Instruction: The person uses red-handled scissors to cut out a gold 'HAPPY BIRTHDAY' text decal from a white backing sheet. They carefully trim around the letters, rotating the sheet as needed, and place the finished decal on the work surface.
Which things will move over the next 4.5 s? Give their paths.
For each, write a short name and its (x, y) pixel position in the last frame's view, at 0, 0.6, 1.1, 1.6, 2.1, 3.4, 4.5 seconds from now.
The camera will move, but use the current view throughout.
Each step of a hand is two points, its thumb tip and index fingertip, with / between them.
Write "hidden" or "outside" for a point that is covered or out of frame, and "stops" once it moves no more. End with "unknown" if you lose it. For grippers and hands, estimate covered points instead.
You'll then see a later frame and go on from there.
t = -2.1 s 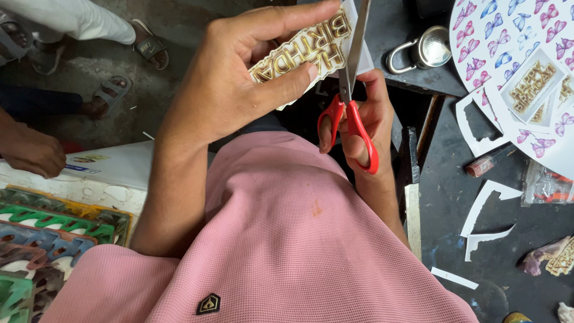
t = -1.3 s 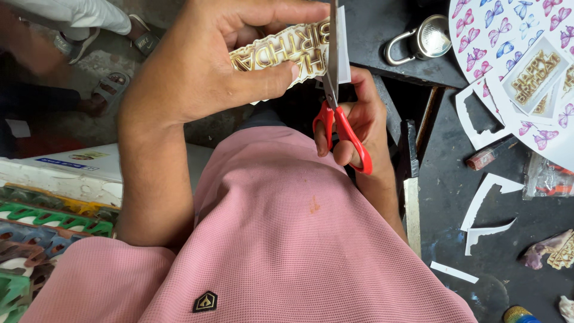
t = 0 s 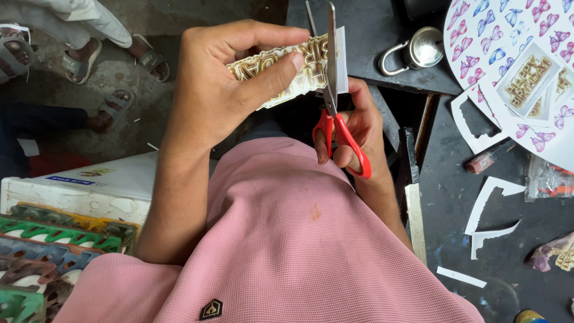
red-handled scissors: (329, 101) (326, 99) (339, 100) stops
gold HAPPY BIRTHDAY decal: (283, 70) (279, 68) (305, 74) (316, 75) (320, 77) (323, 104) (335, 110)
left hand: (297, 58)/(300, 33) (296, 59)/(298, 32) (313, 67)/(312, 49) (319, 73)/(312, 47) (322, 74)/(308, 52) (330, 67)/(319, 45) (331, 69)/(313, 49)
right hand: (344, 162)/(331, 84) (337, 162)/(330, 87) (354, 154)/(341, 67) (355, 152)/(349, 55) (350, 153)/(349, 61) (354, 158)/(345, 64) (342, 160)/(336, 78)

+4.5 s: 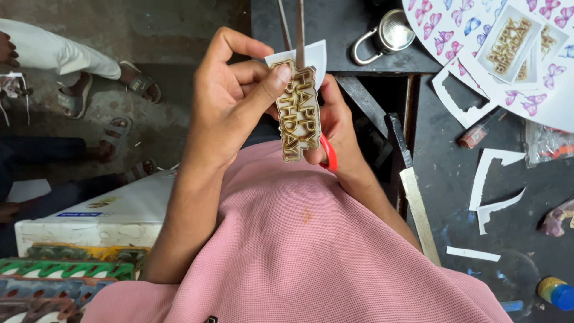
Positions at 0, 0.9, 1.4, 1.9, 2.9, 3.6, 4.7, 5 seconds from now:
red-handled scissors: (305, 94) (323, 85) (354, 86) (354, 99) (380, 154) (400, 186) (393, 187) (394, 185)
gold HAPPY BIRTHDAY decal: (297, 108) (307, 96) (340, 89) (347, 102) (352, 145) (381, 172) (388, 169) (383, 164)
left hand: (282, 70)/(264, 54) (298, 76)/(286, 23) (322, 89)/(311, 39) (347, 111)/(341, 57) (347, 153)/(366, 114) (379, 175)/(415, 148) (381, 174)/(424, 155) (378, 170)/(418, 151)
right hand: (311, 156)/(300, 76) (333, 147)/(324, 69) (349, 143)/(356, 68) (345, 154)/(353, 93) (381, 213)/(364, 129) (382, 238)/(403, 155) (364, 224)/(382, 165) (363, 215)/(393, 165)

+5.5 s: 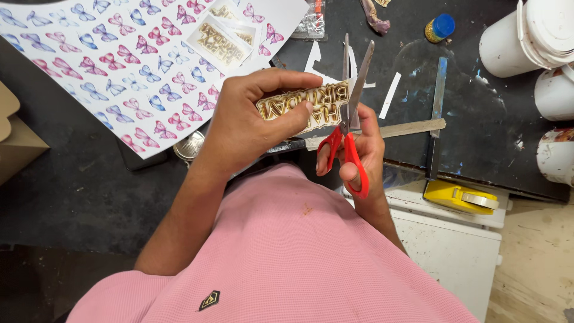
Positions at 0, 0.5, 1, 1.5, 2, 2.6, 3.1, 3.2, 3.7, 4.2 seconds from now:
red-handled scissors: (345, 124) (346, 125) (346, 126) (345, 126) (342, 127) (335, 124) (329, 128) (330, 130) (326, 138) (320, 133)
gold HAPPY BIRTHDAY decal: (305, 105) (305, 108) (306, 109) (306, 108) (305, 112) (302, 108) (295, 114) (293, 117) (296, 115) (293, 108)
left hand: (309, 107)/(316, 82) (308, 108)/(318, 86) (309, 110)/(318, 88) (307, 109)/(319, 88) (307, 112)/(321, 92) (306, 108)/(317, 88) (297, 114)/(309, 94) (294, 118)/(308, 97) (296, 119)/(314, 100) (293, 114)/(314, 93)
right hand: (348, 174)/(343, 105) (348, 175)/(347, 107) (346, 176)/(345, 108) (344, 178)/(343, 110) (342, 175)/(337, 110) (333, 170)/(332, 110) (329, 179)/(328, 113) (332, 181)/(328, 113) (334, 189)/(322, 118) (326, 189)/(318, 114)

